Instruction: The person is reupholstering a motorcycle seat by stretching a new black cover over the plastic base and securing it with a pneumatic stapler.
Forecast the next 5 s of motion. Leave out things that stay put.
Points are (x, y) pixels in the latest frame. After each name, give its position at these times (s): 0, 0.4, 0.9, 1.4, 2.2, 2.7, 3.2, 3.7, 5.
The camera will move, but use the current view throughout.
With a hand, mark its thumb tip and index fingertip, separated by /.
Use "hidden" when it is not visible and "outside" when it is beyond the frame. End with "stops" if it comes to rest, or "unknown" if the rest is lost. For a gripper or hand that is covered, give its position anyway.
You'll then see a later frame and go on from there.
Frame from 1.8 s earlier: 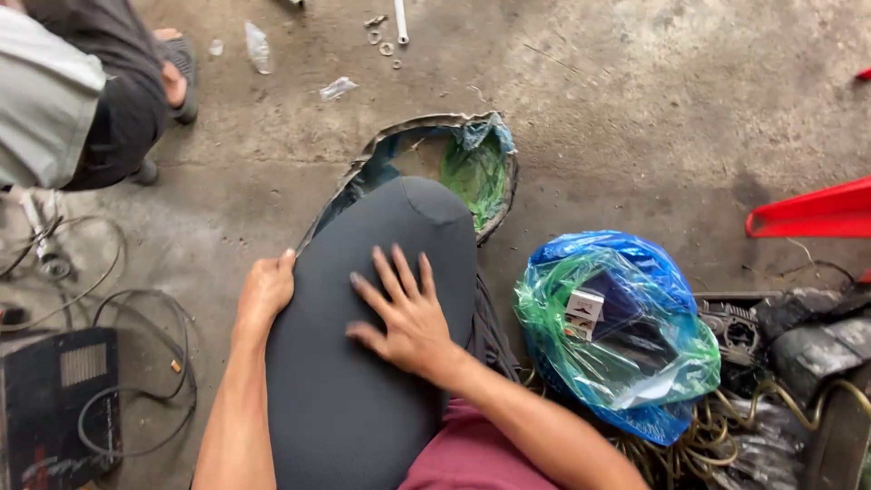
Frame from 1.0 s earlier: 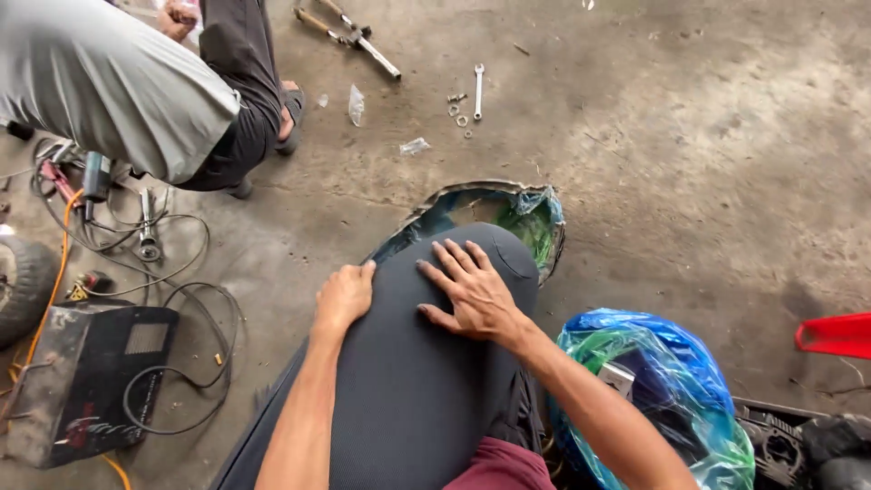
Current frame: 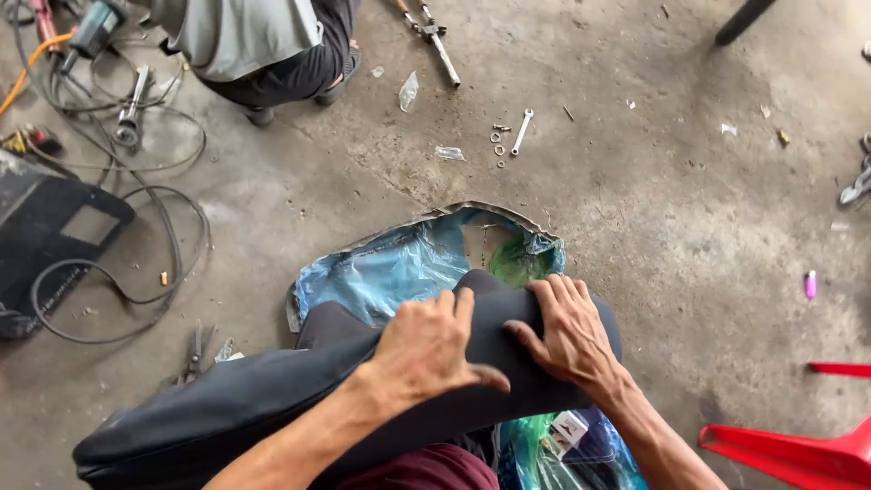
motorcycle seat with black cover and cream plastic base: (361, 397) (376, 381) (373, 334) (391, 340) (398, 335) (422, 347) (430, 355) (430, 348) (430, 332)
blue pneumatic stapler: hidden hidden outside outside outside (256, 481) (351, 449) (347, 464) (340, 450)
left hand: (511, 378)/(458, 309) (491, 318)/(461, 289) (382, 409)/(378, 427) (364, 440)/(364, 436) outside (271, 484)/outside (367, 451)/(351, 435) (363, 471)/outside (359, 459)/(349, 428)
right hand: (504, 326)/(528, 289) (488, 313)/(485, 271) (416, 439)/(413, 426) (395, 467)/(380, 441) (382, 463)/(377, 444) (394, 465)/(388, 454) (401, 472)/(399, 466) (406, 468)/(401, 458) (414, 464)/(396, 440)

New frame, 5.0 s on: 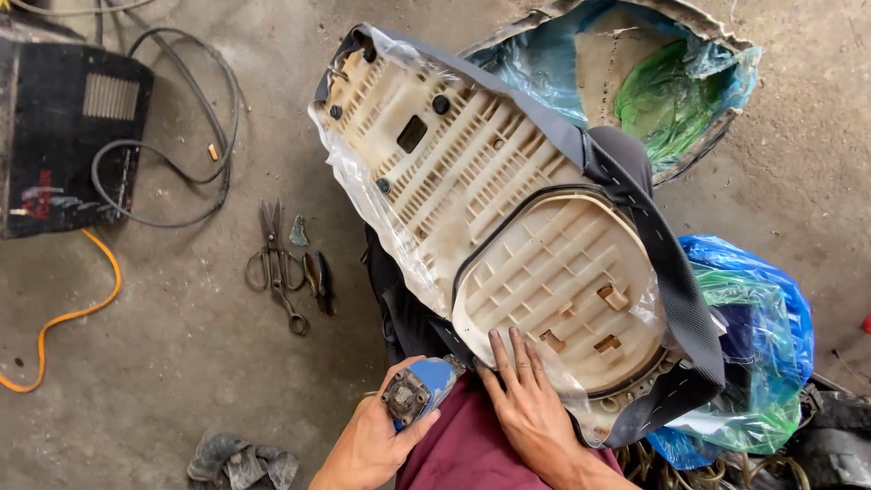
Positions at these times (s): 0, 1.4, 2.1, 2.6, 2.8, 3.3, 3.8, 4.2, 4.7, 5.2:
motorcycle seat with black cover and cream plastic base: (520, 234) (510, 239) (532, 233) (520, 229) (517, 229) (519, 235) (510, 235) (531, 230) (532, 229) (406, 298)
blue pneumatic stapler: (415, 397) (439, 390) (379, 395) (428, 380) (434, 376) (404, 391) (454, 386) (348, 395) (361, 386) hidden
left hand: (438, 410)/(425, 360) (474, 402)/(450, 372) (417, 398)/(410, 423) (457, 388)/(441, 361) (464, 383)/(446, 355) (437, 388)/(425, 404) (483, 398)/(463, 371) (371, 388)/(364, 411) (347, 377)/(348, 380) (467, 395)/(412, 354)
right hand: (500, 390)/(479, 362) (511, 400)/(503, 384) (489, 386)/(484, 360) (500, 398)/(491, 368) (495, 397)/(490, 367) (503, 409)/(497, 380) (504, 417)/(500, 382) (499, 406)/(506, 372) (540, 410)/(526, 377) outside/(661, 443)

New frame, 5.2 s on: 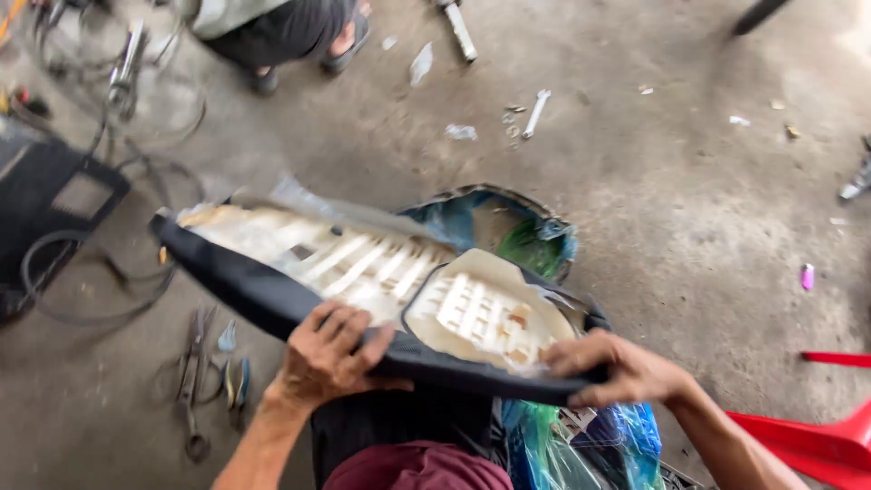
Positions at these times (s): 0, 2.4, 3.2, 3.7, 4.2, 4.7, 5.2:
motorcycle seat with black cover and cream plastic base: (388, 297) (516, 323) (482, 297) (478, 312) (478, 314) stops
blue pneumatic stapler: hidden (236, 489) outside (274, 472) (402, 434) (392, 409) (421, 424)
left hand: (420, 381)/(391, 329) (464, 438)/(464, 451) outside outside/(260, 449) (406, 457)/(405, 426) (405, 420)/(404, 394) (414, 440)/(416, 408)
right hand: (571, 409)/(543, 389) (450, 487)/(464, 478) outside/(438, 466) outside/(429, 464) outside/(432, 474) outside/(429, 462) outside/(437, 487)

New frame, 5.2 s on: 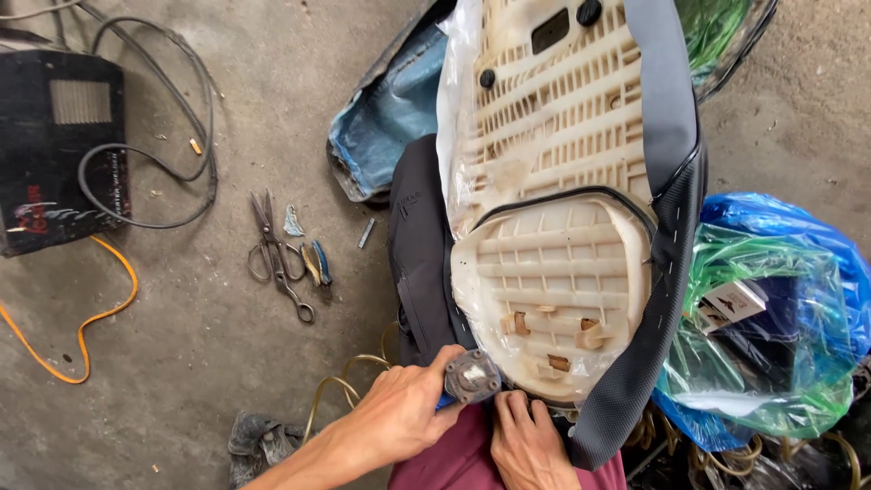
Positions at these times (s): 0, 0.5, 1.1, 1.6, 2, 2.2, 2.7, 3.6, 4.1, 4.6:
motorcycle seat with black cover and cream plastic base: (565, 197) (570, 194) (567, 195) (562, 194) (566, 195) (537, 199) (523, 197) (530, 180) (458, 201) (462, 186)
blue pneumatic stapler: (468, 380) (422, 373) (444, 358) (445, 351) (349, 392) (324, 429) (385, 432) (341, 446) (321, 476) (316, 469)
left hand: (458, 403)/(463, 357) (428, 398)/(433, 345) (446, 383)/(452, 341) (449, 371)/(455, 330) (360, 405)/(347, 446) (340, 445)/(322, 487) (389, 456)/(390, 392) (361, 464)/(342, 437) outside/(313, 442) outside/(299, 430)
right hand: (503, 424)/(506, 409) (501, 401)/(488, 371) (499, 405)/(508, 402) (499, 408)/(507, 406) (501, 416)/(499, 396) (458, 426)/(458, 410) (459, 432)/(447, 401) (483, 429)/(497, 387) (400, 429)/(428, 396) (365, 402)/(392, 399)

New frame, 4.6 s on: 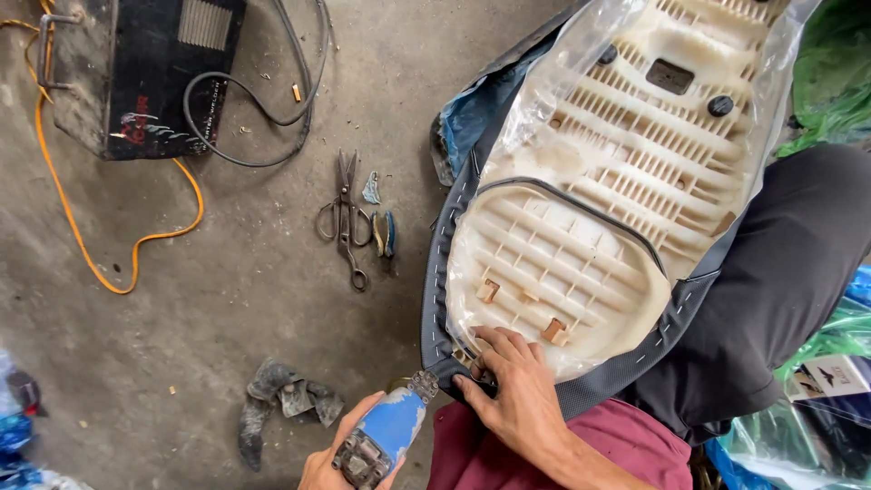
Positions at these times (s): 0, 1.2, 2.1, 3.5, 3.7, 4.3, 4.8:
blue pneumatic stapler: (384, 433) (432, 381) (434, 469) (419, 367) (419, 364) (424, 364) (421, 357)
left hand: (399, 459)/(376, 391) (421, 416)/(430, 353) (436, 478)/(415, 427) (453, 375)/(415, 339) (461, 377)/(420, 339) (469, 377)/(421, 340) (463, 363)/(414, 335)
right hand: (454, 381)/(479, 384) (481, 378)/(471, 343) (486, 396)/(493, 381) (500, 411)/(473, 388) (499, 417)/(474, 387) (505, 404)/(492, 387) (509, 400)/(487, 377)

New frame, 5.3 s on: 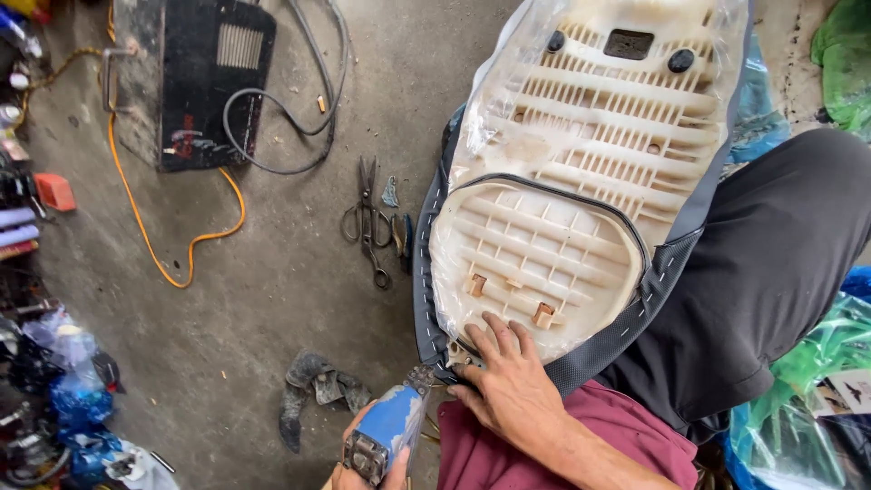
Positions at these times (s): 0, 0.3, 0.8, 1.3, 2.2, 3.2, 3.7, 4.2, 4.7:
motorcycle seat with black cover and cream plastic base: (578, 177) (576, 180) (556, 191) (552, 195) (553, 207) (789, 262) (771, 255) (780, 267) (782, 232)
blue pneumatic stapler: (389, 427) (378, 358) (399, 352) (399, 352) (405, 339) (443, 387) (456, 374) (477, 360) (443, 383)
left hand: (402, 441)/(371, 409) (406, 361)/(391, 349) (425, 354)/(396, 329) (422, 360)/(395, 328) (432, 349)/(399, 316) (430, 401)/(446, 354) (431, 387)/(474, 346) (461, 374)/(498, 325) (451, 405)/(449, 351)
right hand: (454, 387)/(460, 370) (455, 385)/(467, 384) (450, 378)/(445, 346) (452, 383)/(454, 364) (685, 163)/(670, 158) outside outside outside outside

